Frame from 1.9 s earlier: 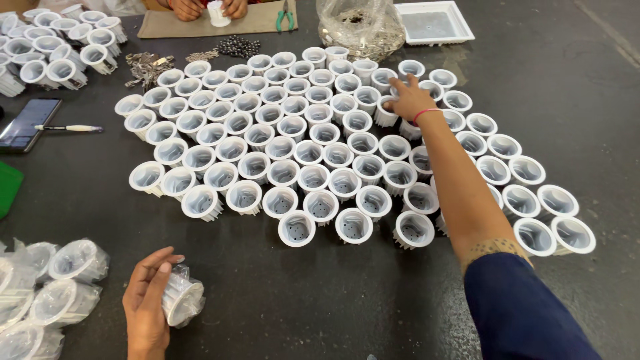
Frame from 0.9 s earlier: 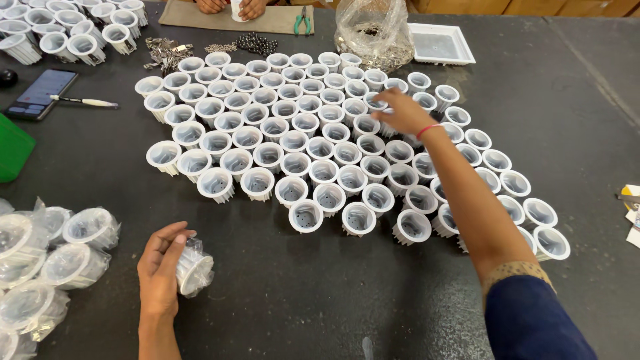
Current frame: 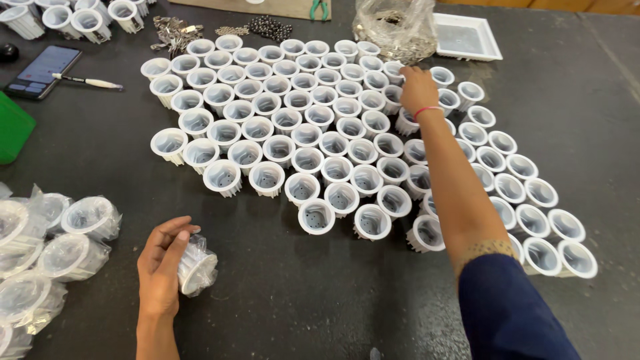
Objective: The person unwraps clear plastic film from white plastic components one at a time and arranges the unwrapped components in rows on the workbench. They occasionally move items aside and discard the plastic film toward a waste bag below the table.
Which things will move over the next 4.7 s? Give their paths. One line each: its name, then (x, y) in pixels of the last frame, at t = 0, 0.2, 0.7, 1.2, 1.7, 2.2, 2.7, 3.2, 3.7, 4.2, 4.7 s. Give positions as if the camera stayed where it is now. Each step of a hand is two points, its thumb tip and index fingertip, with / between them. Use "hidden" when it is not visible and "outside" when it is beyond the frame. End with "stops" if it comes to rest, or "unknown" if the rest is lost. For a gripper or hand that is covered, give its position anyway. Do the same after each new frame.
white plastic component: (196, 268) (196, 271) (195, 270) (193, 268) (194, 269) (196, 268) (202, 259) (206, 254) (206, 253) stops
clear plastic film wrapper: (199, 268) (199, 271) (198, 270) (196, 268) (197, 269) (199, 268) (205, 259) (209, 254) stops
left hand: (184, 235)/(187, 221) (183, 238)/(187, 223) (182, 237)/(184, 223) (182, 236)/(184, 222) (181, 237)/(184, 223) (185, 235)/(187, 220) (192, 226)/(193, 213) (200, 224)/(199, 210) (199, 222)/(198, 209) stops
right hand: (403, 83)/(397, 69) (396, 82)/(392, 73) (384, 97)/(389, 96) (439, 85)/(467, 76) (443, 86)/(454, 91) (368, 84)/(379, 90) (389, 82)/(398, 86) (334, 127)/(358, 100) (427, 125)/(435, 115) (437, 178)/(445, 153) (411, 172)/(430, 154)

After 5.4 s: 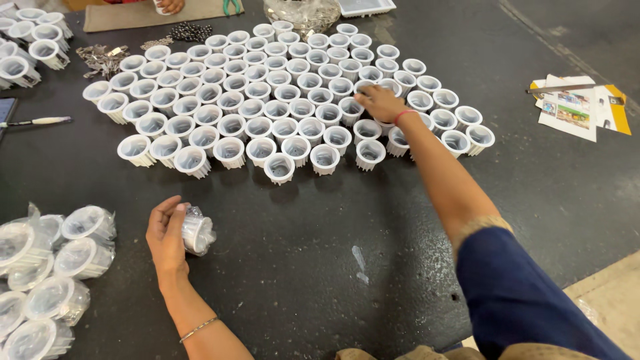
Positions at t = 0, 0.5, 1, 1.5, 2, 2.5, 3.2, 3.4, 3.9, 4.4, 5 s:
white plastic component: (196, 232) (194, 231) (191, 231) (190, 231) (189, 233) (189, 235) (190, 233) (191, 232) (198, 228) (203, 225) (202, 214)
clear plastic film wrapper: (199, 232) (197, 231) (194, 232) (193, 232) (192, 233) (191, 235) (193, 233) (194, 232) (200, 228) (206, 225) (202, 215)
white plastic component: (480, 138) (480, 138) (480, 138) (480, 138) (480, 138) (480, 138) (480, 138) (480, 138) (457, 136) (450, 130) (457, 127)
white plastic component: (468, 116) (468, 116) (468, 116) (468, 116) (468, 116) (468, 116) (468, 116) (467, 111) (464, 109) stops
white plastic component: (370, 153) (368, 152) (360, 142) stops
white plastic component: (455, 143) (455, 143) (455, 143) (455, 143) hidden hidden (439, 127) (433, 124) stops
left hand: (181, 207)/(178, 198) (181, 206)/(177, 198) (176, 206)/(174, 198) (175, 202)/(172, 194) (174, 204)/(172, 196) (173, 208)/(171, 199) (176, 205)/(174, 197) (176, 207)/(174, 198) (185, 202)/(180, 193) (189, 197)/(185, 189) (165, 201)/(181, 190)
right hand: (356, 97)/(359, 87) (369, 149)/(370, 127) (361, 133)/(357, 114) (390, 127)/(403, 105) (413, 145)/(411, 120) (411, 121)/(408, 108) (405, 105)/(411, 84) (454, 105)/(462, 94) (448, 107)/(462, 92) (447, 94)/(453, 91) (319, 202)/(311, 194)

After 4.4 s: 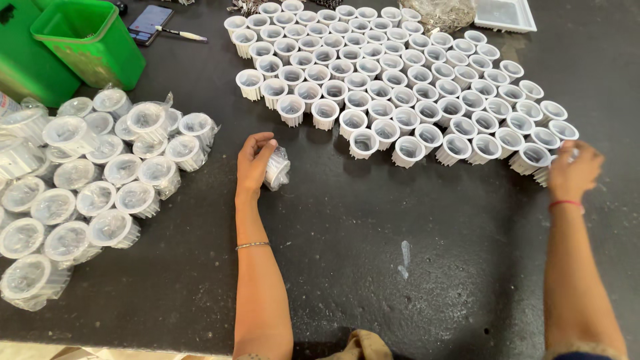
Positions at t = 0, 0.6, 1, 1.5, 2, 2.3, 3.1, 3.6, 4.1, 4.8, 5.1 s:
white plastic component: (276, 168) (278, 159) (341, 193) (346, 204) (313, 193) (325, 201) (318, 199) (331, 207) (334, 201) (361, 199) (379, 187)
clear plastic film wrapper: (278, 169) (285, 166) (367, 204) (379, 206) (357, 196) (384, 210) (371, 203) (385, 217) (396, 214) (348, 204) (333, 196)
left hand: (275, 140)/(274, 132) (255, 135)/(271, 131) (330, 179)/(338, 174) (328, 181)/(339, 185) (291, 174)/(303, 171) (303, 177)/(315, 181) (296, 174)/(311, 179) (311, 178)/(325, 187) (315, 177)/(324, 180) (297, 180)/(302, 180) (280, 177)/(287, 176)
right hand: (561, 137)/(569, 137) (389, 189)/(384, 179) (371, 204)/(371, 191) (370, 210)/(371, 206) (381, 194)/(375, 194) (378, 196)/(378, 188) (401, 184)/(399, 185) (369, 210)/(367, 201) (365, 222)/(377, 177) (378, 198)/(378, 197) (395, 188)/(393, 190)

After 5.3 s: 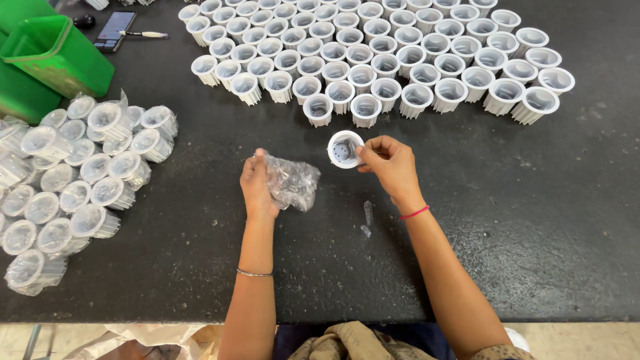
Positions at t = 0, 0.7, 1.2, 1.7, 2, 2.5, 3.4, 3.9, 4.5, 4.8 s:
white plastic component: (345, 150) (327, 166) (333, 173) (320, 161) (317, 158) (334, 150) (332, 152) (330, 153) (328, 156) (332, 159)
clear plastic film wrapper: (290, 182) (319, 210) (319, 210) (319, 210) (319, 210) (319, 210) (319, 210) (324, 209) (330, 206) (330, 206)
left hand: (261, 151)/(266, 158) (334, 182)/(325, 147) (335, 183)/(330, 151) (334, 176)/(316, 145) (328, 176)/(311, 145) (333, 175)/(316, 144) (327, 172)/(317, 144) (303, 159)/(316, 153) (334, 172)/(315, 153) (339, 176)/(320, 156)
right hand: (360, 148)/(361, 150) (327, 174)/(343, 156) (339, 158)/(350, 164) (339, 172)/(338, 154) (330, 178)/(334, 145) (354, 150)/(341, 156) (350, 155)/(342, 150) (349, 158)/(342, 150) (351, 152)/(341, 141) (349, 152)/(341, 144)

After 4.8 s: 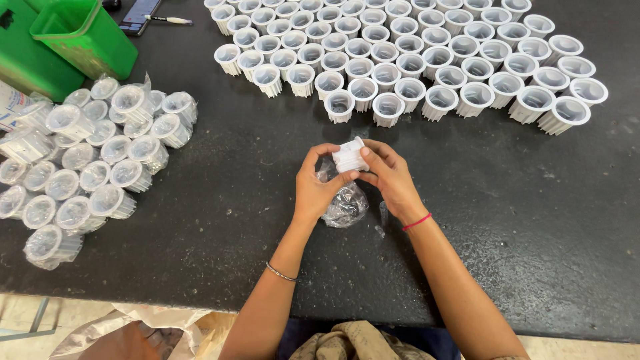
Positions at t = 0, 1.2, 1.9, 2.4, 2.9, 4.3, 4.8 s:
white plastic component: (350, 156) (348, 151) (355, 157) (354, 155) (351, 153) (363, 163) (364, 163)
right hand: (368, 150)/(359, 142) (367, 150)/(356, 142) (373, 159)/(357, 141) (370, 158)/(356, 142) (368, 153)/(356, 146) (376, 153)/(367, 147) (373, 158)/(366, 154)

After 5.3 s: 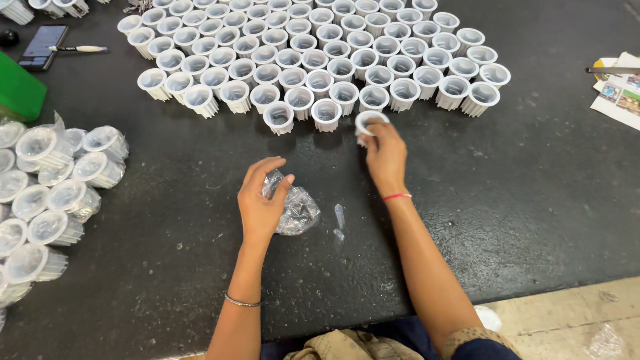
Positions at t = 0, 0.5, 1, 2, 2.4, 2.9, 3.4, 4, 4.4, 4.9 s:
white plastic component: (371, 126) (407, 117) stops
clear plastic film wrapper: (293, 207) (279, 200) (282, 213) hidden hidden hidden hidden hidden hidden hidden
film-wrapped white component: (42, 146) (42, 146) (42, 146) (42, 146) (42, 146) (42, 146) (42, 146) (60, 127) (221, 155) (285, 186)
left hand: (291, 177)/(281, 162) (261, 166)/(258, 160) (287, 213)/(288, 184) (172, 315)/(127, 329) (205, 300)/(183, 302) (168, 319)/(158, 318) outside (80, 122)/(58, 127) (196, 154)/(214, 145) (267, 158)/(278, 172)
right hand: (366, 136)/(367, 130) (311, 178)/(315, 138) (301, 186)/(300, 176) (307, 200)/(303, 197) (315, 205)/(311, 202) (307, 210)/(302, 208) (290, 208)/(286, 207) (284, 205)/(278, 204) (304, 173)/(301, 168) (294, 192)/(292, 177)

